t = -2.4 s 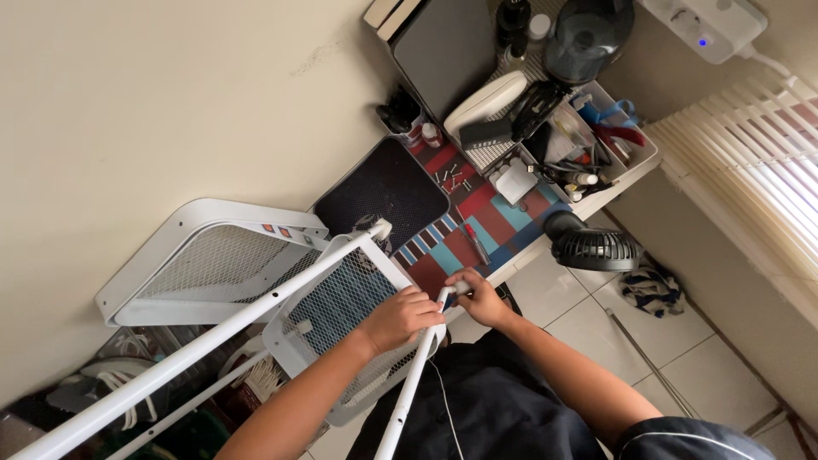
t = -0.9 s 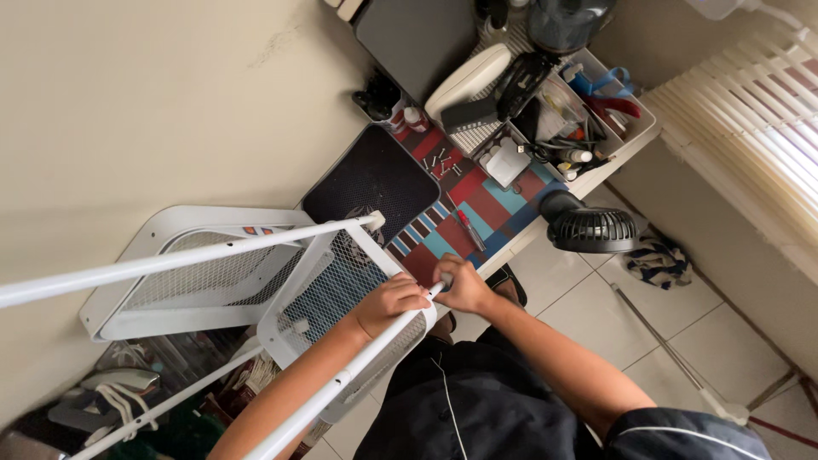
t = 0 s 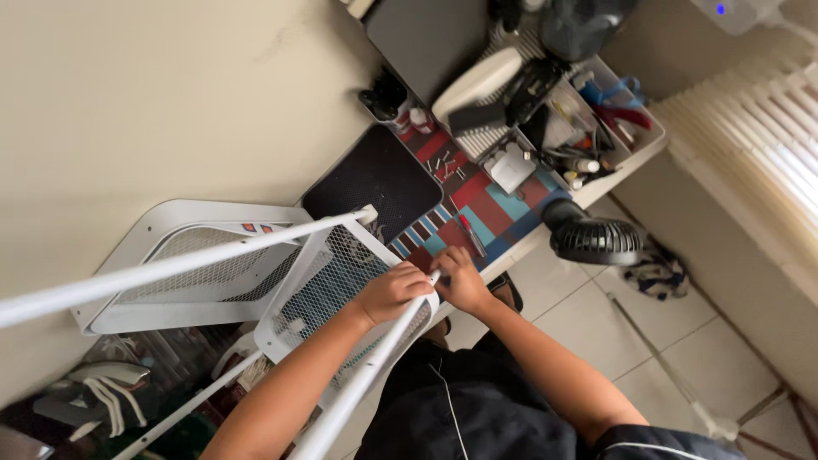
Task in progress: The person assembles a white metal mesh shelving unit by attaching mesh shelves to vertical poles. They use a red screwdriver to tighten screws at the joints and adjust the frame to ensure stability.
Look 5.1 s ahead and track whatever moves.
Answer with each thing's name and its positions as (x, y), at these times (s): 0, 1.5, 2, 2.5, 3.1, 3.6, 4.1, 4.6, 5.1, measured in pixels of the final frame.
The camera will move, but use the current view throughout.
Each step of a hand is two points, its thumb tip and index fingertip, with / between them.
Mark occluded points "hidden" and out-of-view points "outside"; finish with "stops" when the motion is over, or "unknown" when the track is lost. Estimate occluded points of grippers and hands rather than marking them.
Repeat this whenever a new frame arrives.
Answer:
white metal shelving frame with mesh shelf: (339, 304) (339, 283) (338, 280) (342, 278) (345, 286) (347, 295) stops
left hand: (428, 299)/(429, 293) (425, 268)/(439, 264) (426, 268)/(434, 262) (416, 232)/(416, 228) (403, 232)/(402, 232) (387, 241)/(390, 243) (405, 230)/(418, 237) (418, 234)/(431, 249) (373, 254)/(387, 264)
right hand: (434, 281)/(435, 267) (451, 230)/(456, 230) (441, 227)/(442, 229) (431, 212)/(431, 219) (423, 213)/(424, 220) (410, 222)/(410, 236) (420, 240)/(417, 230) (429, 226)/(433, 243) (468, 219)/(470, 217)

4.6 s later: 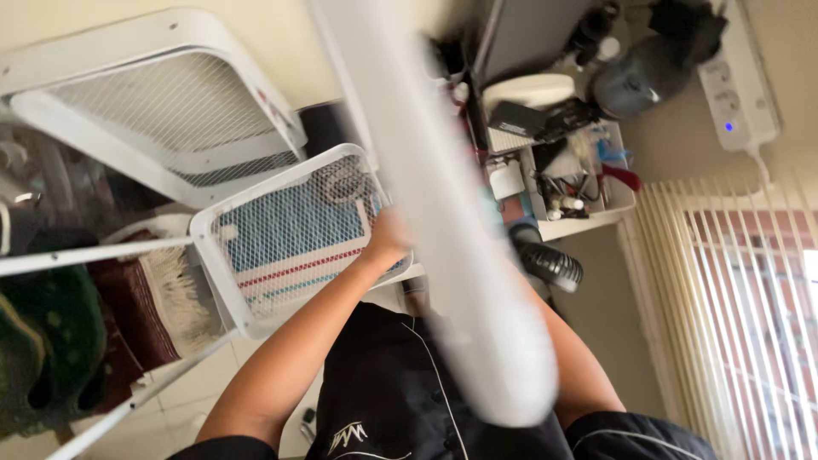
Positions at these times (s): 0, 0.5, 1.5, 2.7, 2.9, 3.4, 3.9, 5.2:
left hand: (426, 204)/(426, 225) (369, 205)/(374, 222) (424, 255)/(417, 245) (420, 251)/(420, 243) (417, 250)/(417, 244) (420, 249)/(420, 245) (415, 250)/(409, 249) (413, 241)/(411, 245)
right hand: (434, 203)/(426, 221) (455, 218)/(456, 218) (427, 240)/(419, 236) (419, 238)/(413, 240) (420, 239)/(414, 238) (420, 242)/(416, 237) (427, 236)/(424, 232) (432, 225)/(428, 222)

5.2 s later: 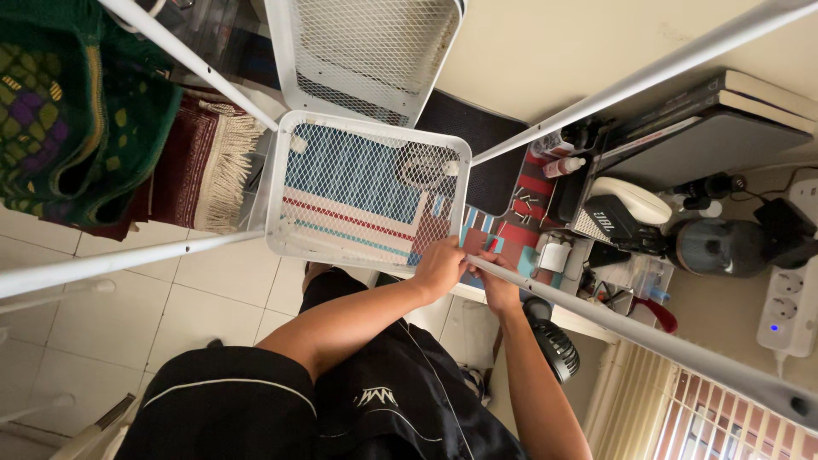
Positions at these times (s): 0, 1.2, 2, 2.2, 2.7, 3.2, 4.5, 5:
left hand: (467, 262)/(462, 264) (455, 278)/(454, 263) (448, 263)/(451, 264) (440, 253)/(446, 252) (443, 255)/(444, 246) (454, 263)/(456, 257) stops
right hand: (480, 260)/(478, 255) (471, 269)/(472, 259) (458, 278)/(469, 260) (447, 280)/(467, 266) (456, 274)/(464, 267) stops

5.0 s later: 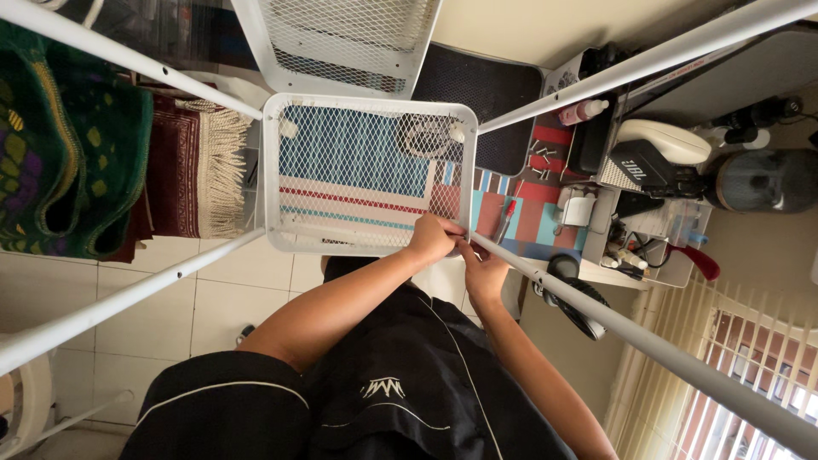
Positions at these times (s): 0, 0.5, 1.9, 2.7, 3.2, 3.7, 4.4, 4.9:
left hand: (457, 238)/(462, 229) (463, 235)/(462, 229) (462, 237)/(460, 230) (460, 237)/(461, 233) (463, 236)/(463, 231) (461, 236)/(462, 231) (462, 241)/(461, 234) (456, 216)/(453, 217)

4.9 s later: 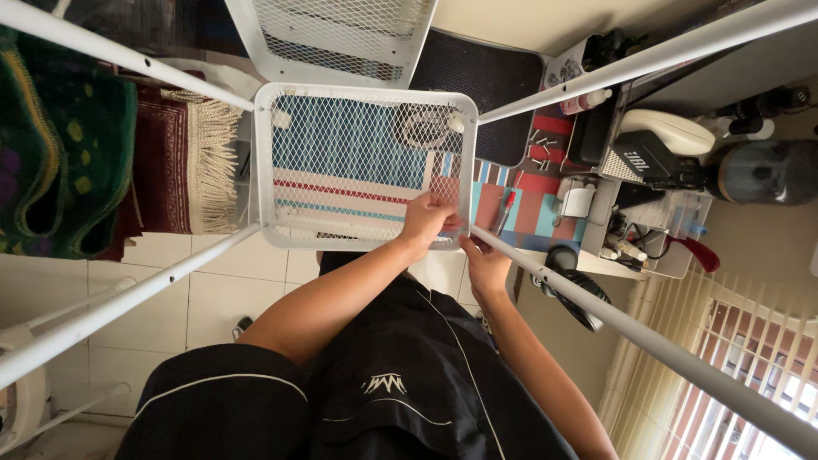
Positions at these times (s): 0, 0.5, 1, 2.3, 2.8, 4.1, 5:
white metal shelving frame with mesh shelf: (364, 167) (363, 168) (362, 170) (370, 161) (359, 154) stops
red screwdriver: (506, 210) (506, 210) (506, 210) (520, 207) (507, 220) (510, 247) (514, 242)
left hand: (455, 208)/(451, 209) (458, 201)/(451, 203) (460, 205)/(452, 204) (477, 245)/(471, 215) (477, 231)/(477, 223) (459, 234)/(467, 226) (461, 241)/(470, 227)
right hand: (461, 239)/(469, 231) (460, 241)/(467, 231) (460, 241)/(466, 229) (484, 221)/(514, 219) (496, 236)/(511, 230) (506, 256)/(510, 245) (501, 253)/(511, 241)

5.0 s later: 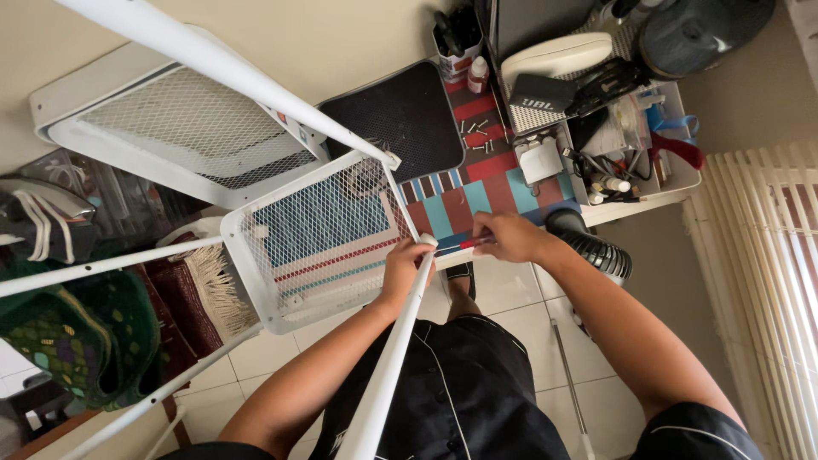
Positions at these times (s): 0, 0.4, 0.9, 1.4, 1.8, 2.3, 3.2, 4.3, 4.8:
white metal shelving frame with mesh shelf: (322, 240) (328, 240) (334, 232) (343, 233) (348, 235) (353, 231) (379, 216) stops
red screwdriver: (468, 243) (467, 244) (460, 241) (447, 229) (502, 328) (530, 368) hidden hidden hidden
small metal wrench: hidden hidden hidden hidden hidden hidden hidden (493, 197) (476, 206)
left hand: (434, 262)/(434, 247) (424, 261)/(426, 262) (426, 251)/(428, 254) (430, 251)/(435, 254) (442, 256)/(441, 243) (450, 254)/(440, 247) (408, 402)/(400, 397) (462, 309)/(454, 307) unknown
right hand: (473, 254)/(478, 238) (477, 251)/(479, 237) (473, 244)/(480, 239) (446, 223)/(445, 220) (510, 315)/(505, 312) (519, 364)/(518, 364) (534, 351)/(537, 347) (508, 209)/(498, 193) (479, 214)/(479, 203)

